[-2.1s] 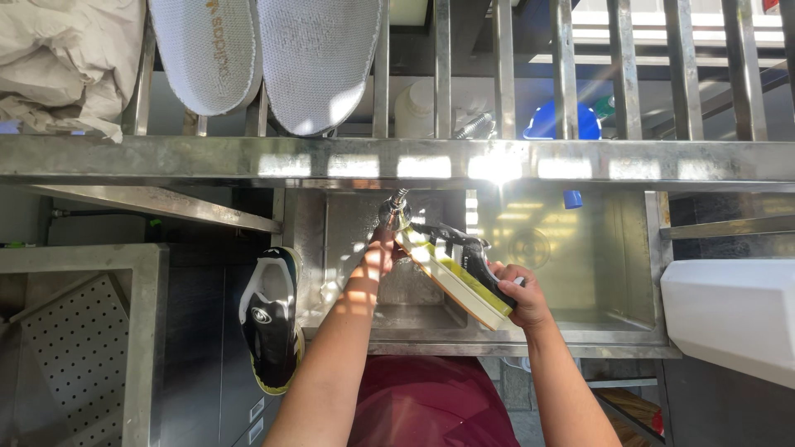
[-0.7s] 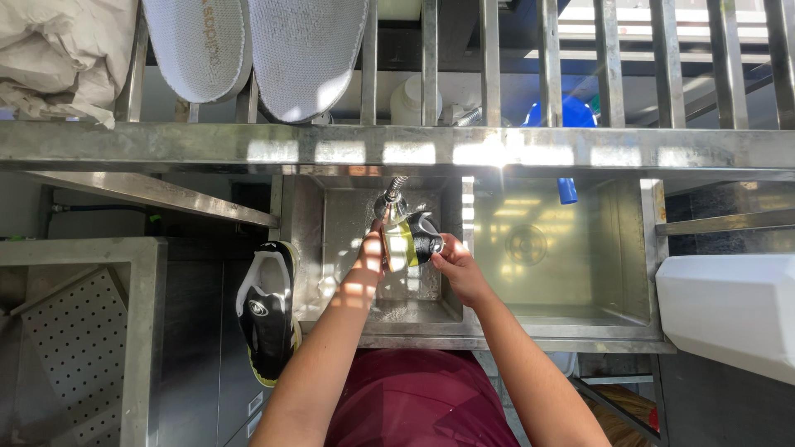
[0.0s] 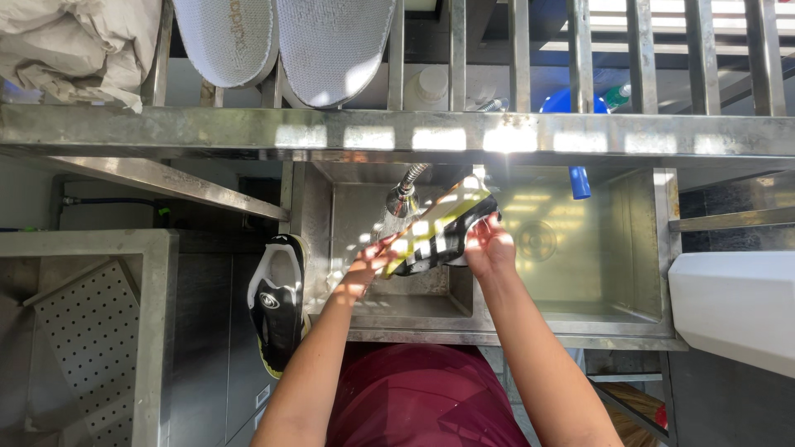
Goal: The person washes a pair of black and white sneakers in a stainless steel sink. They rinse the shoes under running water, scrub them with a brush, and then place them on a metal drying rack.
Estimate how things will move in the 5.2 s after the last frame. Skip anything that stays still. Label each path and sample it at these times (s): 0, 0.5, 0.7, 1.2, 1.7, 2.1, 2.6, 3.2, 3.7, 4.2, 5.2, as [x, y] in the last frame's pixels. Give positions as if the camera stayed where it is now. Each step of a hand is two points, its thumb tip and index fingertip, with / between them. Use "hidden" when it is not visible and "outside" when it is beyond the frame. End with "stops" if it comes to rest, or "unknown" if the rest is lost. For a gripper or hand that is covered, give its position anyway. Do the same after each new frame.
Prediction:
black and white sneaker: [440, 232] [455, 239] [460, 251] [464, 251] [473, 242] [478, 243] [477, 240] [465, 239] [443, 238] [421, 227] [513, 239]
yellow tape strip: [435, 227] [473, 255] [468, 259] [453, 268] [464, 248] [467, 251] [461, 250] [469, 290] [457, 283] [407, 258] [387, 248]
left hand: [394, 257]/[395, 244] [381, 210]/[385, 206] [392, 206]/[407, 218] [395, 210]/[405, 214] [414, 223]/[420, 206] [425, 225]/[426, 215] [433, 254]/[436, 247] [465, 279]/[459, 277] [453, 296]/[451, 299] [393, 273]/[394, 280] [349, 243]/[356, 243]
right hand: [492, 218]/[490, 217] [530, 247]/[501, 239] [535, 256]/[519, 251] [498, 294]/[525, 279] [497, 273]/[514, 267] [494, 276]/[513, 272] [499, 270]/[517, 271] [485, 261]/[495, 264] [463, 242]/[465, 248] [425, 233]/[426, 228] [597, 240]/[574, 229]

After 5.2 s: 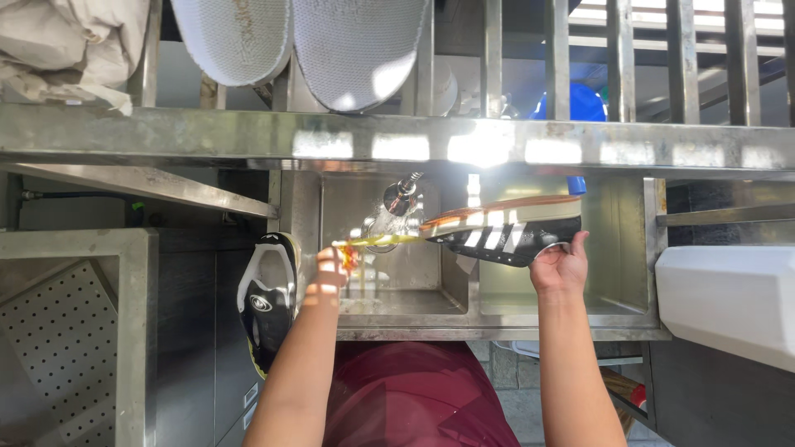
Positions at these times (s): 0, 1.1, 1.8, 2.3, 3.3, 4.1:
black and white sneaker: [503, 232] [526, 284] [510, 329] [507, 326] [440, 252] [524, 316]
black and white sneaker: [267, 302] [267, 302] [267, 302] [267, 302] [267, 302] [248, 311]
yellow tape strip: [376, 242] hidden [353, 207] stops
yellow tape strip: [257, 368] [257, 368] [257, 368] [257, 368] [257, 368] [277, 362]
left hand: [337, 238]/[345, 237] [368, 212]/[366, 208] [378, 191]/[387, 190] [369, 188]/[376, 200] [382, 213]/[382, 207] [310, 263]/[278, 254]
right hand: [586, 232]/[564, 221] [591, 282]/[581, 294] [555, 337]/[568, 358] [554, 336]/[567, 337] [496, 259]/[501, 246] [574, 330]/[581, 309]

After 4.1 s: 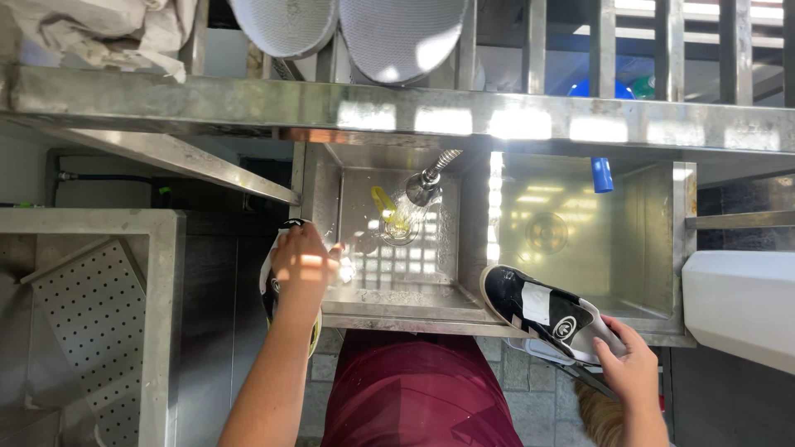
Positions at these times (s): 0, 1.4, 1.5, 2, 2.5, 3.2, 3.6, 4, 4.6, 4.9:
black and white sneaker: [283, 288] [418, 305] [432, 292] [438, 251] [409, 252] [401, 227] [423, 207] [436, 211] [473, 197] [473, 221]
yellow tape strip: [314, 335] [392, 327] [396, 303] [413, 268] [387, 279] [374, 248] [390, 229] [388, 234] [361, 230] [382, 234]
left hand: [339, 250]/[309, 239] [372, 263]/[377, 253] [345, 244]/[350, 235] [386, 237]/[381, 216] [384, 243]/[387, 242] [373, 246]/[373, 246] [391, 250]/[392, 252] [392, 260]/[373, 249] [335, 239]/[351, 245] [369, 214]/[379, 226]
right hand: [599, 337]/[608, 317] [465, 319]/[488, 304] [486, 305]/[507, 290] [499, 270]/[520, 258] [457, 267]/[467, 252] [408, 230]/[410, 230] [434, 202]/[437, 199] [491, 182]/[480, 181] [546, 203]/[537, 186] [553, 208]/[531, 194]

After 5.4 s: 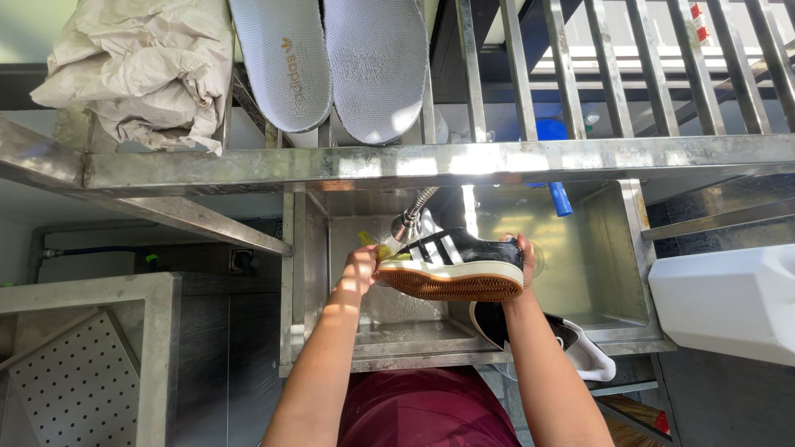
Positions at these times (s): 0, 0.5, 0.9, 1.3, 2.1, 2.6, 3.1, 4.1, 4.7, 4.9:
black and white sneaker: [450, 264] [428, 255] [413, 248] [414, 246] [380, 273] [406, 266] [410, 261] [395, 247] [413, 250] [416, 254]
yellow tape strip: [390, 253] [323, 269] [341, 263] stops
left hand: [376, 248]/[384, 243] [375, 253]/[373, 254] [416, 261]/[395, 238] [422, 259]/[400, 248] [348, 280]/[343, 265] [391, 251]/[370, 215] [405, 265]/[395, 243] [378, 246]/[370, 235] [407, 255]/[381, 252] [400, 242]/[391, 252]
right hand: [524, 236]/[508, 241] [465, 230]/[456, 225] [422, 237]/[423, 231] [418, 240]/[412, 241] [432, 238]/[425, 239] [437, 246]/[447, 225] [436, 244]/[440, 219] [417, 238]/[438, 219] [441, 213]/[443, 220] [441, 215]/[449, 224]

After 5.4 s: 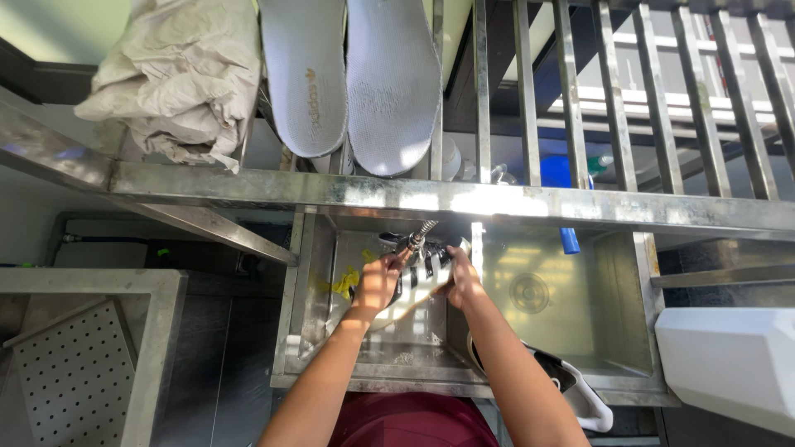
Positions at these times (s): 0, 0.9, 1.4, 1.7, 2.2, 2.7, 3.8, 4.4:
black and white sneaker: [412, 281] [469, 284] [472, 286] [443, 272] [411, 281] [367, 277] [419, 281] [400, 294]
left hand: [400, 267]/[404, 263] [418, 263]/[421, 260] [402, 246]/[404, 237] [388, 258]/[383, 252] [395, 304]/[359, 275] [361, 313]/[323, 291] [398, 257]/[402, 257] [403, 306]/[403, 313]
right hand: [449, 249]/[437, 254] [502, 311]/[518, 263] [512, 307]/[517, 277] [493, 273]/[501, 254] [462, 243]/[463, 253] [402, 239]/[388, 243] [414, 311]/[447, 286] [423, 332]/[428, 321]

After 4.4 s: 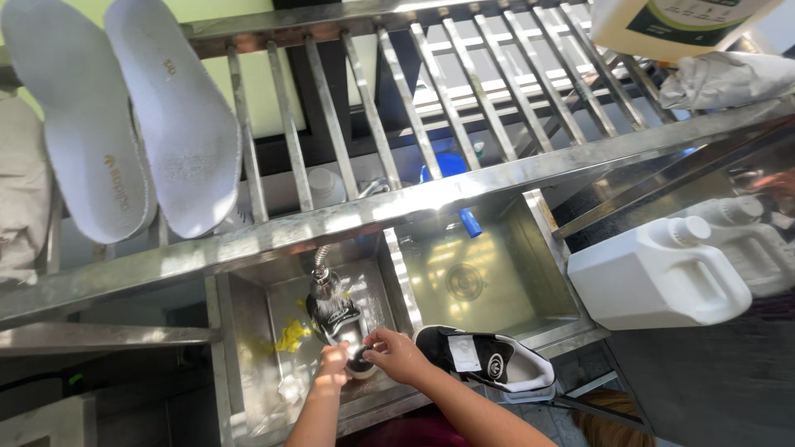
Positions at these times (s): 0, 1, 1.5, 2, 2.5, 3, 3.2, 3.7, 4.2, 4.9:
black and white sneaker: [340, 325] [337, 321] [346, 319] [331, 309] [338, 319] [323, 328] [323, 328] [333, 324] [333, 310] [313, 332]
red and blue scrub brush: hidden hidden hidden hidden outside [377, 324] [356, 343] [420, 225] [414, 231] [320, 305]
left hand: [349, 336]/[352, 342] [345, 330]/[332, 325] [349, 317]/[346, 310] [368, 301]/[367, 302] [380, 320]/[373, 329] [366, 330]/[340, 299] [351, 332]/[342, 310] [365, 332]/[352, 334] [376, 323]/[361, 319] [304, 338]/[303, 321]
right hand: [366, 355]/[369, 341] [405, 199]/[410, 189] [470, 209]/[465, 202] outside outside [398, 345]/[402, 335] [373, 370]/[364, 355] [414, 234]/[410, 230] [415, 240]/[421, 241] [322, 322]/[324, 305]

